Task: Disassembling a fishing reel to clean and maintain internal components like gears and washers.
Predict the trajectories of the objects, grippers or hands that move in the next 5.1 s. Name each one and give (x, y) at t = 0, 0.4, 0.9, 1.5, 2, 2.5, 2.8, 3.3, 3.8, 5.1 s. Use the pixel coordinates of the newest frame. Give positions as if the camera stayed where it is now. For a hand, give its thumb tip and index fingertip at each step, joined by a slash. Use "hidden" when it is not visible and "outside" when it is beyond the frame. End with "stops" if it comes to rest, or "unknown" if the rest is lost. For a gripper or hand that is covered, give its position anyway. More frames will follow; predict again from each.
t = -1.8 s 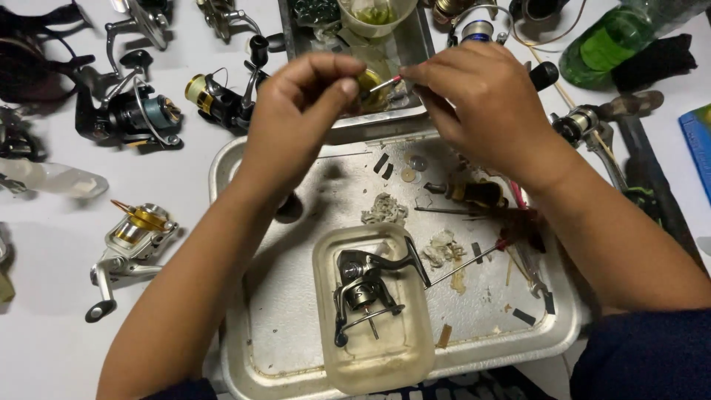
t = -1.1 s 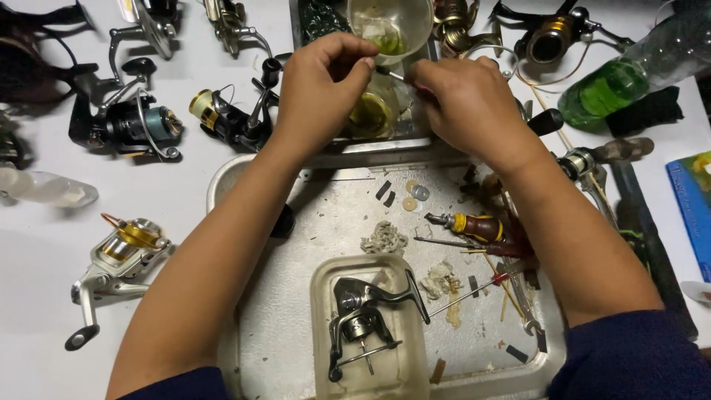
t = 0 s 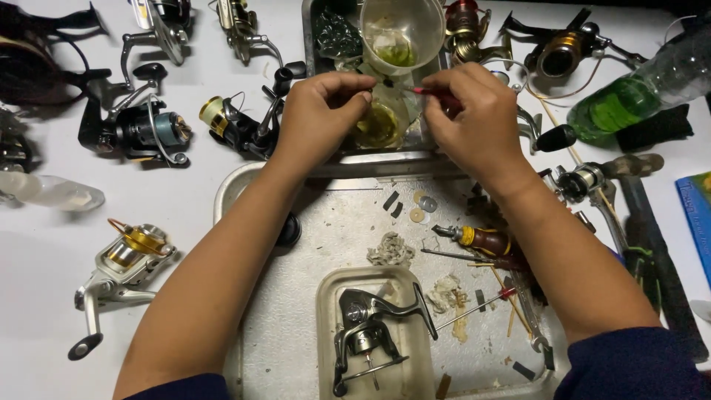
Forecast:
small red-handled brush: (423, 91) (424, 105) (423, 104) (430, 102) (439, 85) (429, 94) (424, 103) (429, 96) (408, 118) hidden
tiny metal reel part: hidden hidden hidden hidden hidden (378, 90) (377, 91) (371, 88) hidden (439, 139)
left hand: (368, 96)/(374, 82) (371, 98)/(374, 84) (371, 99)/(375, 85) (376, 101)/(382, 94) (378, 104)/(383, 94) (371, 91)/(373, 79) (372, 93)/(374, 80) (374, 95)/(369, 62) (388, 104)/(386, 99) (431, 148)/(441, 134)
right hand: (431, 94)/(423, 83) (440, 107)/(434, 107) (440, 106)/(429, 104) (442, 96)/(435, 90) (449, 97)/(442, 82) (444, 113)/(432, 91) (442, 116)/(428, 97) (446, 113)/(431, 93) (417, 123)/(414, 107) (444, 137)/(446, 135)

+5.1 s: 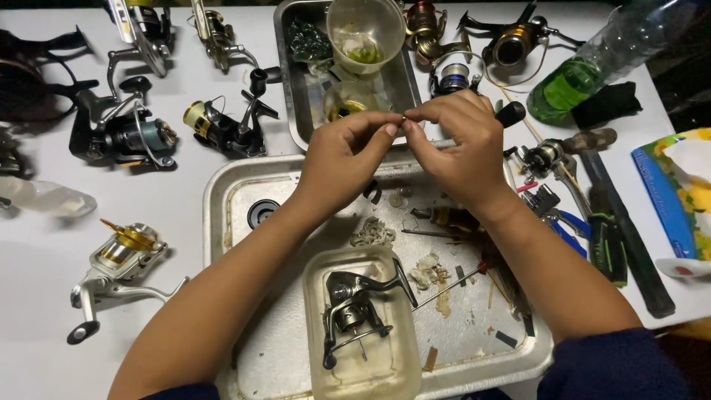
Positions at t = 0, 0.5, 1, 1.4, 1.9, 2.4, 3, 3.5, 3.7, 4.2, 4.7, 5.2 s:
tiny metal reel part: (401, 120) (401, 128) (401, 127) (400, 128) (402, 129) (395, 139) (382, 122) hidden hidden hidden hidden hidden
left hand: (394, 128)/(403, 116) (392, 137)/(402, 120) (391, 135)/(402, 125) (392, 135)/(401, 129) (393, 139)/(404, 132) (394, 138)/(396, 143) (377, 124)/(382, 125) (344, 97)/(351, 77) (317, 82)/(323, 64) (316, 82)/(321, 65) (327, 91)/(332, 71) (338, 108)/(342, 74)
right hand: (405, 117)/(406, 115) (403, 121)/(402, 118) (404, 128)/(403, 125) (405, 133)/(405, 130) (402, 133)/(407, 126) (394, 137)/(401, 134) (388, 128)/(387, 115) (374, 94)/(375, 88) (366, 99)/(362, 94) (375, 104)/(351, 96) (428, 69)/(428, 60) (440, 131)/(439, 122)

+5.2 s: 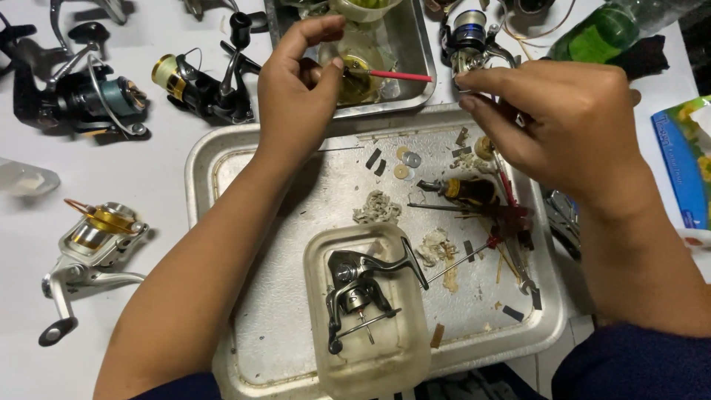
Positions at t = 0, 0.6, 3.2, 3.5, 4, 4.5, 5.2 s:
left hand: (336, 65)/(342, 22) (343, 64)/(351, 46) (330, 57)/(319, 78) (346, 57)/(336, 77) unknown
right hand: (462, 96)/(460, 85) (485, 160)/(484, 151) (579, 205)/(575, 195) (546, 246)/(549, 235) (541, 250)/(541, 240) (522, 234)/(527, 232) (473, 211)/(481, 208)

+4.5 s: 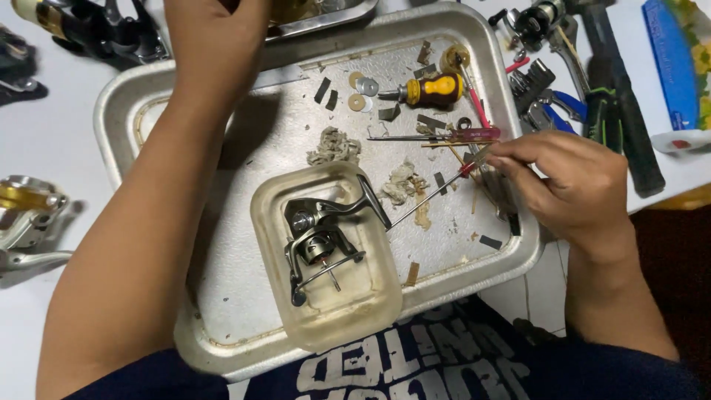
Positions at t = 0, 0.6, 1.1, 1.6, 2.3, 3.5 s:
right hand: (493, 157)/(498, 154) (436, 137)/(444, 132) (470, 155)/(474, 158) (450, 187)/(454, 184) (511, 59)/outside (447, 65)/(450, 53)

